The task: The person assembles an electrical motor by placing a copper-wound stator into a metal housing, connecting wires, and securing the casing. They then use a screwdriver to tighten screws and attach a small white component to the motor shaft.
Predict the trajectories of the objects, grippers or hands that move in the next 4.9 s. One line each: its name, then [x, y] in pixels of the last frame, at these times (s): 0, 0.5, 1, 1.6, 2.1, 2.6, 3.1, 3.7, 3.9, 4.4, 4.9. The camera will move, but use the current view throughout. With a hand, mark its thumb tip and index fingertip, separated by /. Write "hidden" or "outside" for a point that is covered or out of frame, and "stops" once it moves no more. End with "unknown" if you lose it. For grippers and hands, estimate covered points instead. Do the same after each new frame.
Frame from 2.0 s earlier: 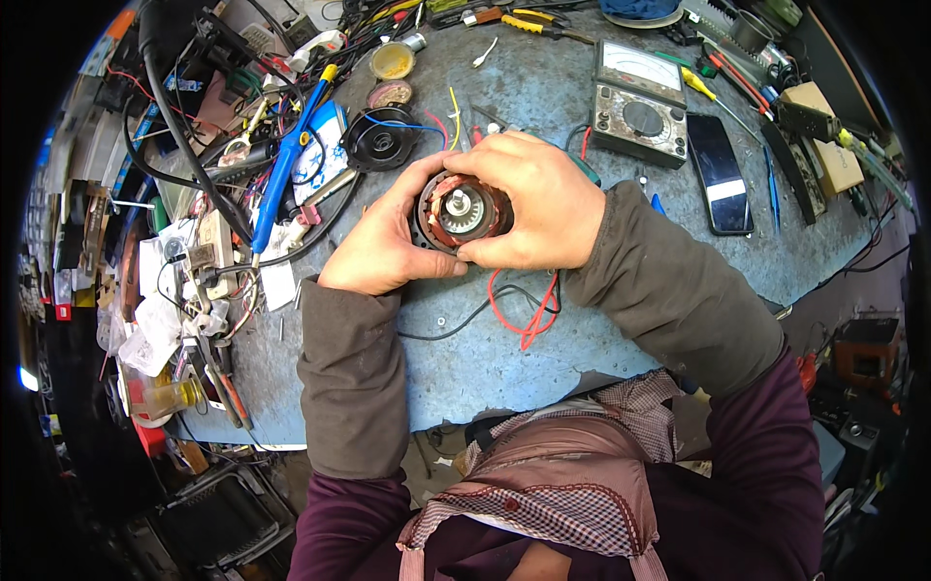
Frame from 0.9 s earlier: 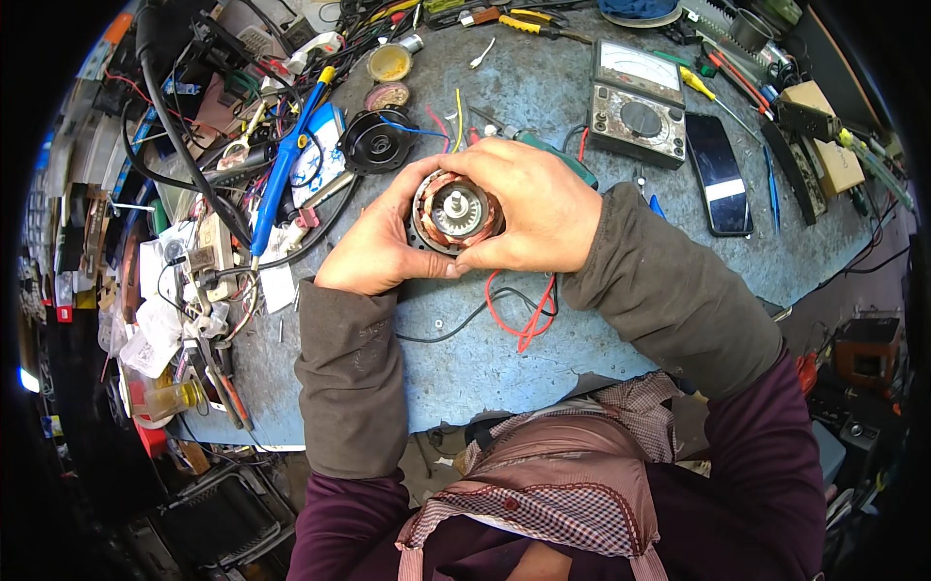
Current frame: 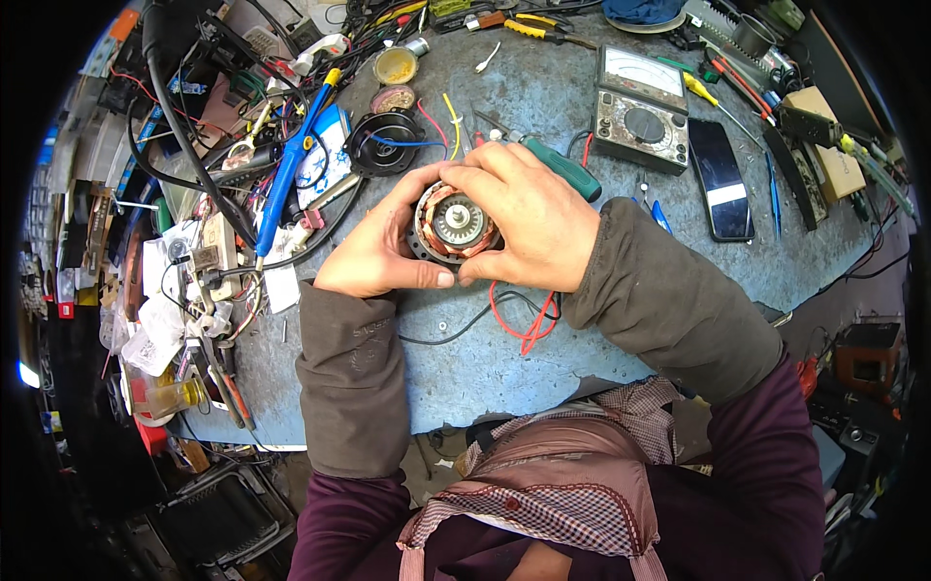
copper-wound stator with rotor shaft and wires: [458, 222] [461, 218] [457, 226] [455, 223] [457, 221] [460, 174] [467, 187] [469, 196] stops
black lower motor housing with flange: [419, 244] [424, 219] [430, 244] [438, 252] [446, 253] [426, 191] [436, 202] [442, 206] [444, 208] [436, 196] [450, 228]
left hand: [460, 278]/[459, 167] [459, 272]/[449, 158] [438, 219]/[447, 162] [440, 237]/[445, 171] [440, 266]/[443, 170] [482, 264]/[437, 135] [501, 251]/[453, 159] [509, 259]/[456, 169] [503, 260]/[454, 169] [466, 237]/[451, 146] [434, 176]/[450, 156]
right hand: [475, 271]/[446, 170] [501, 240]/[475, 185] [469, 194]/[468, 189] [472, 223]/[470, 192] [476, 236]/[468, 189] [478, 207]/[465, 149] [479, 217]/[468, 151] [477, 233]/[464, 173] [480, 240]/[464, 172] [483, 235]/[464, 150] [488, 244]/[474, 158]

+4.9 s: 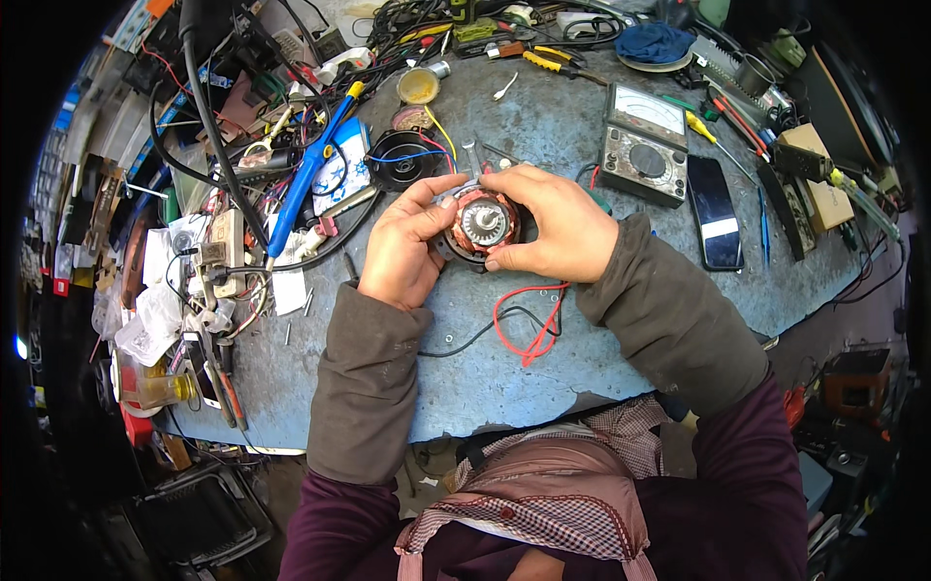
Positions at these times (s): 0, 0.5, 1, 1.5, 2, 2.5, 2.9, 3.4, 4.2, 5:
copper-wound stator with rotor shaft and wires: [484, 222] [483, 194] [312, 177] [377, 171] [404, 193] [414, 199] [411, 199] [406, 209] hidden [379, 191]
black lower motor housing with flange: [460, 247] [460, 218] [321, 206] [376, 205] [386, 205] [397, 213] [393, 213] [388, 205] [398, 206] [360, 201]
black domed motor cover with round sticker: [403, 160] [403, 160] [402, 161] [461, 159] [436, 170] [434, 176] [433, 188] [429, 198] [412, 206] [468, 150]
left hand: [448, 196]/[463, 179] [417, 164]/[477, 161] [254, 195]/[298, 148] [320, 162]/[356, 136] [355, 160]/[389, 158] [374, 164]/[407, 164] [374, 162]/[407, 161] [376, 163]/[412, 159] [373, 164]/[400, 158] [336, 166]/[363, 161]
right hand: [495, 265]/[486, 183] [486, 227]/[485, 159] [417, 191]/[433, 127] [475, 185]/[489, 159] [473, 204]/[451, 154] [455, 227]/[417, 140] [449, 235]/[424, 129] [446, 254]/[413, 144] [449, 250]/[409, 157] [510, 179]/[475, 107]

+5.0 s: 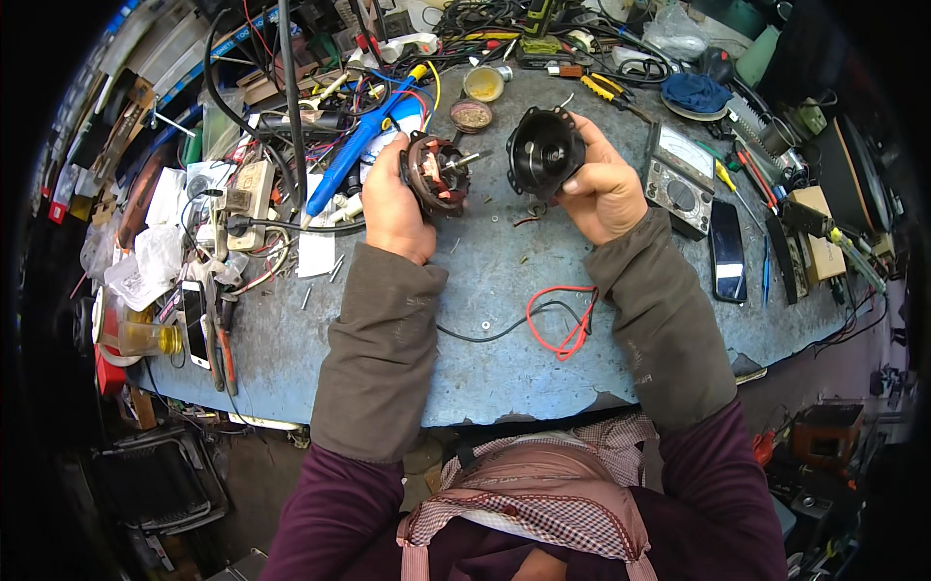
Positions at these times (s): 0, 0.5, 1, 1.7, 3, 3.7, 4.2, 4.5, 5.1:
copper-wound stator with rotor shaft and wires: [438, 171] [432, 171] [439, 171] [442, 173] [476, 188] [472, 201] hidden hidden hidden
black lower motor housing with flange: [416, 177] [410, 179] [415, 185] [438, 203] [467, 215] [461, 208] [463, 201] [461, 202] [469, 201]
black domed motor cover with round sticker: [545, 151] [551, 151] [547, 154] [546, 141] [555, 139] [514, 173] [508, 197] [503, 199] [509, 185]
left hand: [400, 137]/[429, 139] [386, 139]/[426, 136] [392, 139]/[434, 137] [400, 149]/[441, 142] [433, 158]/[476, 158] [451, 159]/[502, 156] [462, 159]/[505, 162] [459, 160]/[500, 163] [449, 139]/[503, 145]
right hand: [571, 187]/[547, 115] [594, 186]/[549, 109] [590, 187]/[542, 111] [588, 151]/[544, 111] [600, 124]/[539, 116] [516, 213]/[526, 122] [514, 239]/[511, 150] [506, 245]/[501, 154] [501, 226]/[507, 138]

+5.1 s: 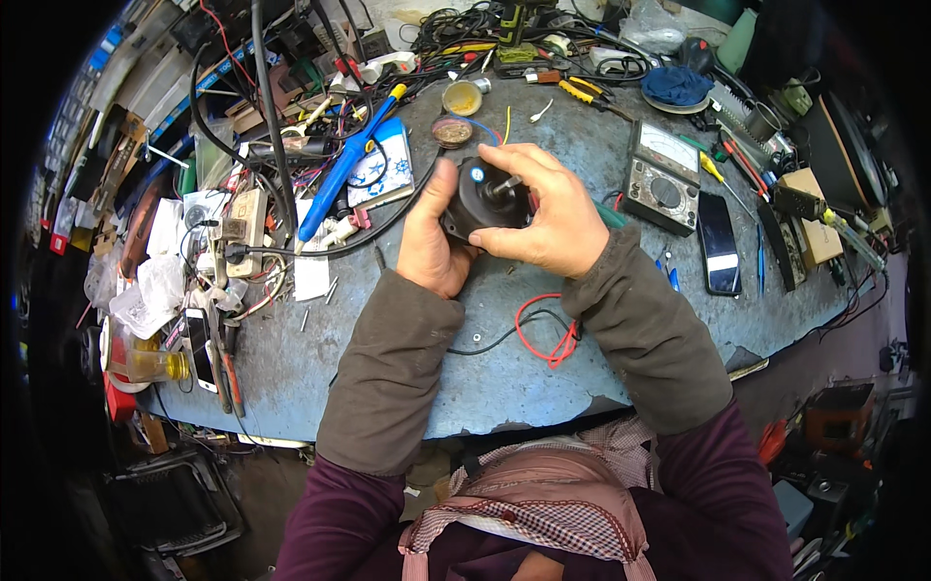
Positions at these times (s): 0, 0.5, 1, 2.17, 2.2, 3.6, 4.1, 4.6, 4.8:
black lower motor housing with flange: [451, 218] [425, 205] [421, 222] [417, 220] [418, 221] [416, 217] [418, 213] [417, 200] [452, 182]
black domed motor cover with round sticker: [487, 199] [472, 223] [460, 223] [457, 223] [458, 222] [457, 219] [454, 214] [459, 196] [454, 213]
left hand: [426, 159]/[481, 159] [426, 215]/[473, 157] [406, 183]/[456, 167] [427, 194]/[455, 171] [428, 196]/[453, 173] [421, 193]/[451, 172] [412, 184]/[448, 167] [390, 164]/[432, 163] [383, 168]/[428, 173]
right hand: [483, 240]/[482, 153] [468, 266]/[466, 154] [444, 264]/[455, 166] [443, 262]/[453, 165] [443, 262]/[452, 165] [443, 265]/[444, 166] [441, 262]/[457, 151] [456, 213]/[473, 166] [457, 229]/[469, 168]

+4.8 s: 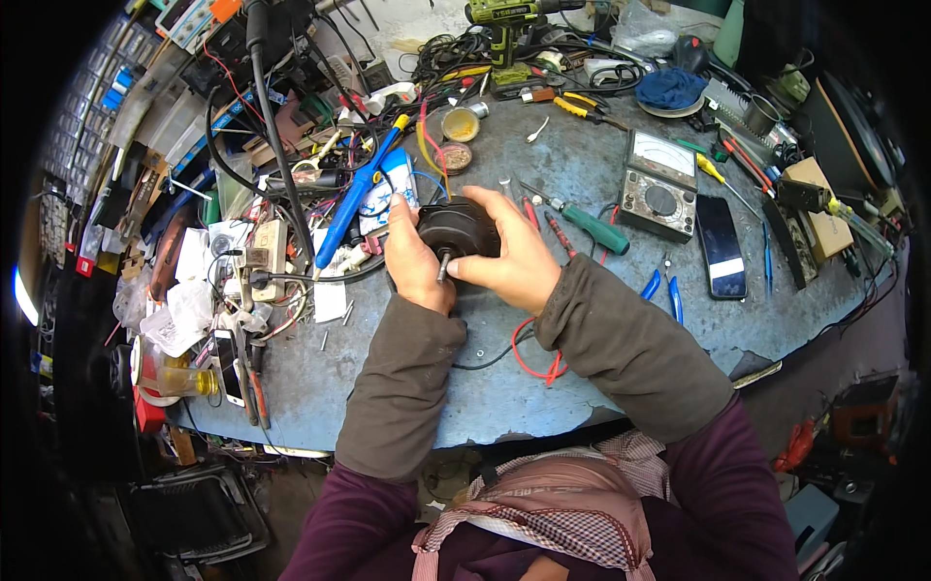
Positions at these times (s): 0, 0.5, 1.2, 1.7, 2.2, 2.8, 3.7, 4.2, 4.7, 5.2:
black lower motor housing with flange: [451, 208] [460, 201] [460, 204] hidden hidden hidden [469, 246] [461, 266] [469, 245] [474, 196]
black domed motor cover with round sticker: [455, 237] [469, 232] [471, 244] [481, 270] [484, 251] [468, 238] [446, 231] [461, 236] [471, 217] [490, 222]
left hand: [387, 198]/[430, 200] [408, 192]/[448, 198] [423, 177]/[455, 218] [444, 174]/[462, 212] [444, 182]/[460, 209] [427, 176]/[449, 216] [405, 178]/[438, 191] [452, 198]/[454, 206] [423, 202]/[437, 199] [479, 240]/[450, 178]
right hand: [456, 252]/[466, 193] [476, 181]/[484, 200] [460, 185]/[481, 212] [459, 188]/[479, 208] [474, 187]/[491, 212] [445, 189]/[478, 209] [463, 193]/[461, 213] [547, 207]/[539, 206] [520, 287]/[514, 278] [520, 177]/[518, 169]

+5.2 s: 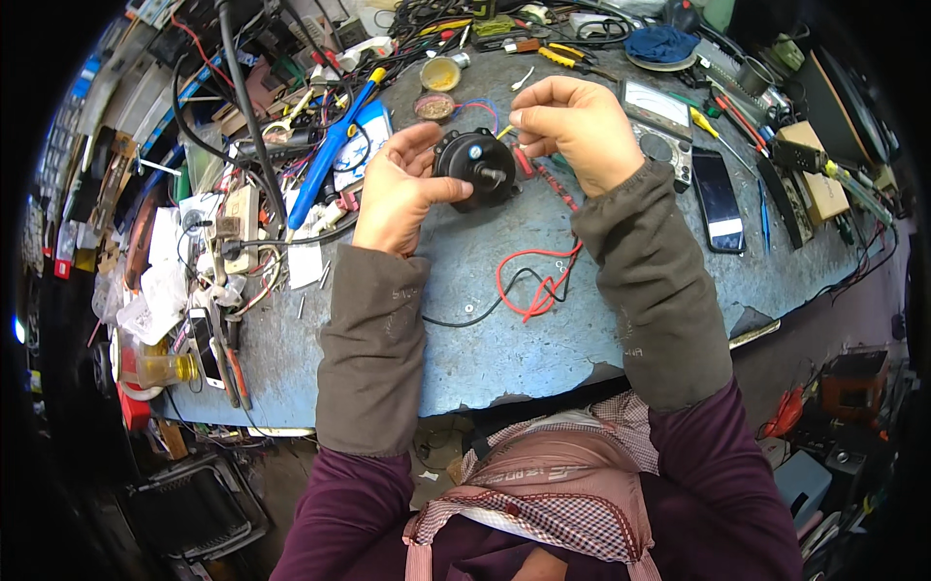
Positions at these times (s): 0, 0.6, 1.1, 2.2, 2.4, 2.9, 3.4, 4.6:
black lower motor housing with flange: [460, 142] [475, 145] [476, 144] [474, 146] [476, 144] [464, 188] stops
black domed motor cover with round sticker: [477, 170] [480, 179] [481, 179] [481, 179] [483, 178] [463, 158] stops
left hand: [466, 187]/[434, 125] [465, 194]/[458, 139] [466, 198]/[456, 137] [410, 154]/[410, 136] [434, 175]/[434, 151] [422, 165]/[423, 152] [419, 163]/[416, 147] [421, 173]/[426, 162]

